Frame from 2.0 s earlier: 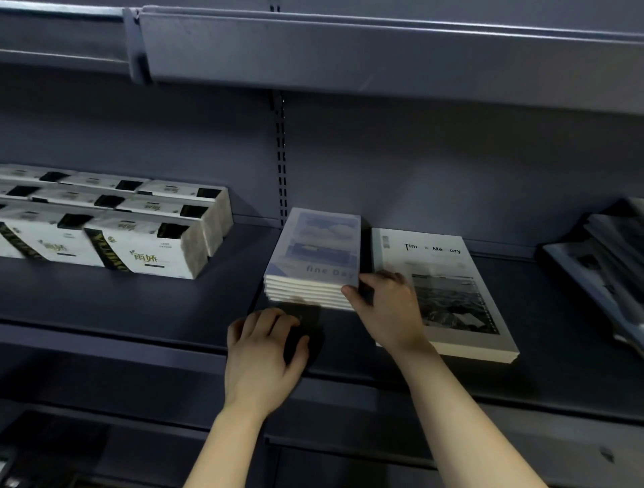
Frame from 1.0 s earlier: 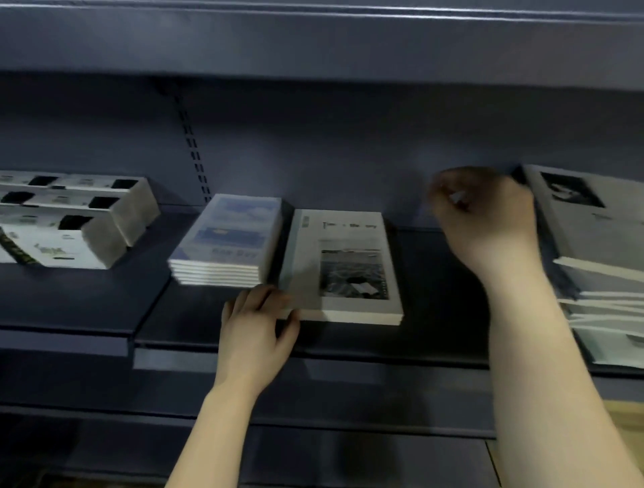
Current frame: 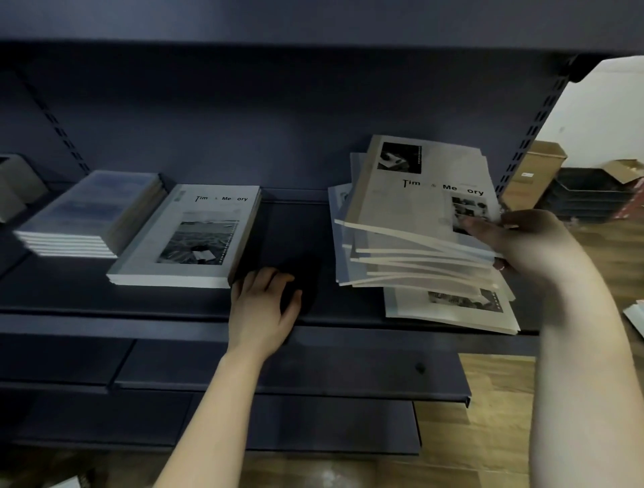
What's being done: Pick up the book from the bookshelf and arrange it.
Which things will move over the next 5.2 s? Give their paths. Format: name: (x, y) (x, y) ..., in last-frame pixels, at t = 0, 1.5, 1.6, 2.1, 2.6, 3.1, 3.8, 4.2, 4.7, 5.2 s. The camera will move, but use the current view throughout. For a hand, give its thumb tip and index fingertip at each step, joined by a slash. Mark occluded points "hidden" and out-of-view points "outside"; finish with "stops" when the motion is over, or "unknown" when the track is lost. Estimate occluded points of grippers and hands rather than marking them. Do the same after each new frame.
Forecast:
white Time & Memory notebook with beige spine: (423, 195) (423, 203) (406, 202) (240, 217) (183, 237) (178, 234) (188, 229) (187, 230) (185, 229) (190, 230)
left hand: (295, 292)/(288, 284) (293, 297)/(287, 289) (291, 295)/(288, 287) (192, 305)/(195, 301) (98, 296)/(106, 298) (93, 291)/(102, 287) (97, 291)/(105, 287) (98, 289)/(102, 286) (98, 290)/(103, 287) (141, 267)/(149, 248)
right hand: (459, 214)/(472, 237) (507, 217)/(501, 211) (490, 217)/(480, 211) (307, 220)/(295, 213) (231, 249)/(230, 249) (222, 247)/(225, 256) (232, 244)/(236, 256) (225, 246)/(233, 253) (224, 253)/(229, 255) (256, 176)/(262, 172)

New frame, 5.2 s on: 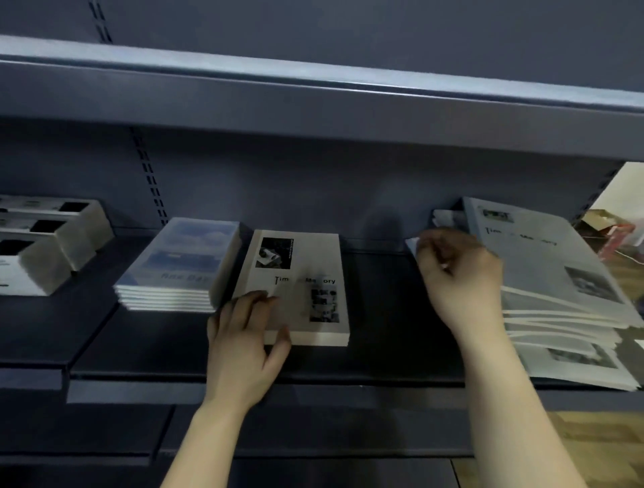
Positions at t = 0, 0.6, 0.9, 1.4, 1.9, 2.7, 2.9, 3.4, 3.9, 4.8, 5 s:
white Time & Memory notebook with blue spine: (543, 257) (514, 254) (513, 256) (522, 252) (517, 236) (324, 284) (308, 287) (295, 283) (294, 282) (291, 282) (289, 281)
left hand: (283, 329)/(275, 307) (436, 358)/(418, 343) (445, 364)/(424, 350) (439, 361)/(421, 350) (437, 359)/(418, 343) (240, 353)/(233, 350) (223, 351)/(220, 347) (220, 346)/(212, 348) stops
right hand: (423, 243)/(418, 237) (595, 276)/(612, 286) (601, 283)/(619, 305) (619, 279)/(632, 270) (630, 267)/(623, 259) (379, 295)/(375, 294) (359, 301)/(360, 297) (337, 303)/(338, 302) (336, 301)/(341, 312) (325, 298)/(341, 296) (313, 327)/(335, 297)

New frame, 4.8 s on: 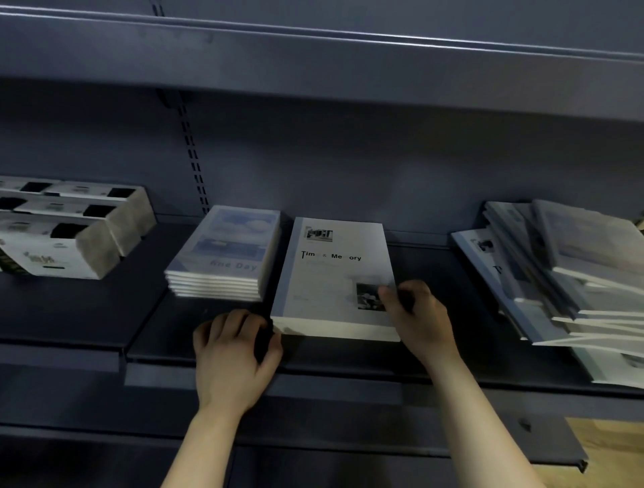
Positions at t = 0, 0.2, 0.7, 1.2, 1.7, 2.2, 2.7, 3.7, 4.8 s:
small notebook with purple sunset cover: (594, 244) (594, 244) (594, 244) (594, 244) (594, 244) (580, 249) (591, 253) (604, 235) (307, 257)
left hand: (272, 337)/(262, 335) (272, 338)/(262, 335) (272, 337)/(261, 335) (267, 329)/(261, 308) (398, 322)/(381, 300) (516, 347)/(486, 332) (506, 351)/(477, 337) (506, 347)/(476, 328) (246, 330)/(239, 324)
right hand: (379, 291)/(393, 289) (368, 320)/(387, 290) (362, 330)/(384, 285) (378, 297)/(401, 272) (600, 236)/(591, 235) outside outside outside (346, 258)/(347, 262)

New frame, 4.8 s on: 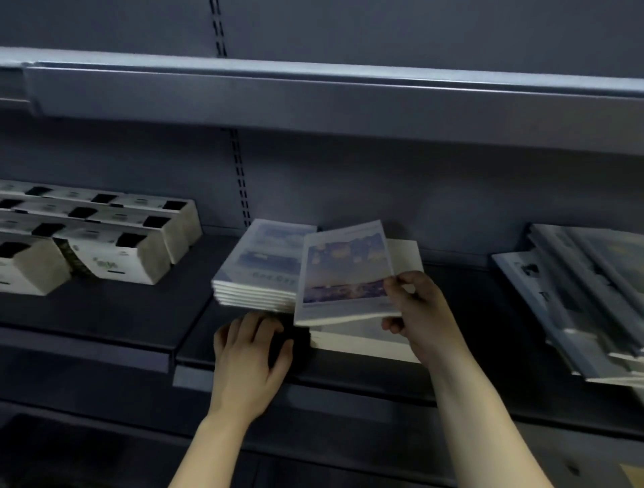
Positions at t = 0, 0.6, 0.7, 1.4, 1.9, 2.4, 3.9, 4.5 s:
small notebook with purple sunset cover: (346, 274) (298, 266) (294, 266) (278, 252) (277, 252) (275, 251) (253, 249) (253, 249)
left hand: (286, 341)/(278, 335) (256, 329)/(249, 325) (255, 329)/(248, 324) (256, 331)/(249, 324) (256, 331)/(249, 324) (257, 332)/(249, 325) (506, 359)/(483, 348) (550, 387)/(521, 373)
right hand: (386, 277)/(386, 281) (323, 282)/(322, 282) (317, 283)/(316, 286) (292, 274)/(305, 251) (289, 274)/(309, 247) (287, 277)/(302, 268) outside outside

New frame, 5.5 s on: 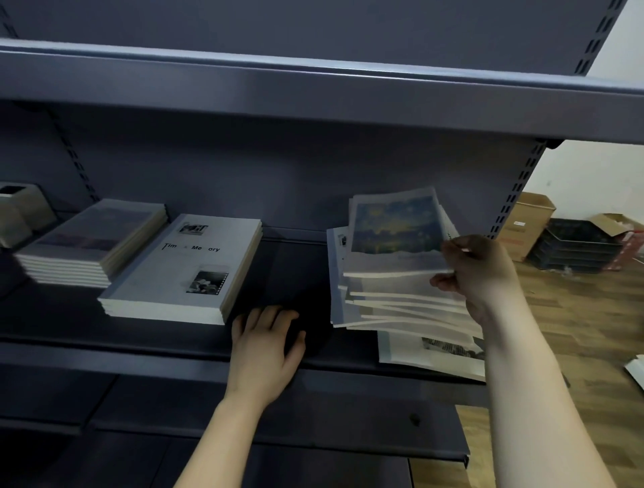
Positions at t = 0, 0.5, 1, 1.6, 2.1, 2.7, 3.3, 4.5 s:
small notebook with blue and yellow sky cover: (396, 232) (285, 231) (172, 242) (112, 239) (95, 233) (90, 225) (94, 226) (96, 226)
left hand: (297, 334)/(292, 322) (208, 337)/(211, 334) (109, 329)/(117, 333) (64, 313)/(72, 314) (58, 305)/(62, 308) (57, 305)/(63, 307) (60, 304)/(61, 306) (242, 309)/(246, 305)
right hand: (447, 242)/(442, 248) (329, 238)/(323, 243) (208, 247)/(201, 252) (137, 245)/(141, 248) (119, 242)/(120, 259) (106, 238)/(113, 252) (105, 235)/(121, 245) (336, 230)/(336, 232)

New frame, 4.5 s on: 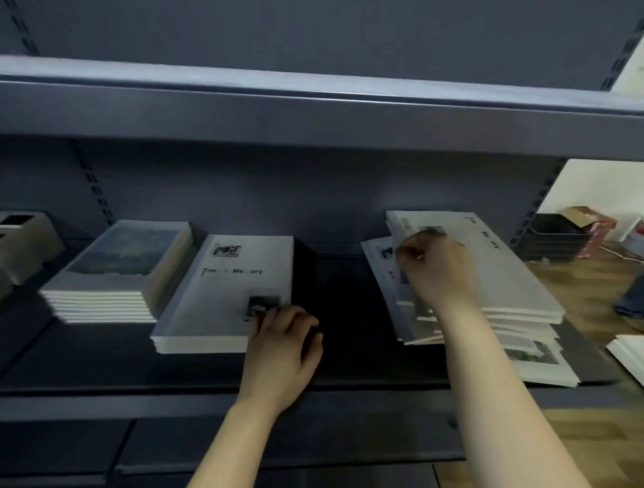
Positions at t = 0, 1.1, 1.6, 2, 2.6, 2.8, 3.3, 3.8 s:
white notebook with photo collage and vertical title: (471, 262) (433, 257) (434, 251) (391, 254) (298, 279) (274, 285) (243, 284) (243, 281)
left hand: (316, 335)/(312, 330) (382, 355)/(369, 348) (382, 358)/(372, 351) (355, 367)/(351, 361) (233, 387)/(234, 380) (206, 387)/(207, 378) (165, 378)/(169, 372) (167, 369)/(169, 365)
right hand: (403, 247)/(399, 249) (512, 269)/(545, 311) (536, 260)/(532, 272) (479, 253)/(479, 262) (344, 278)/(341, 279) (313, 280)/(312, 285) (268, 308)/(268, 313) (274, 306)/(274, 318)

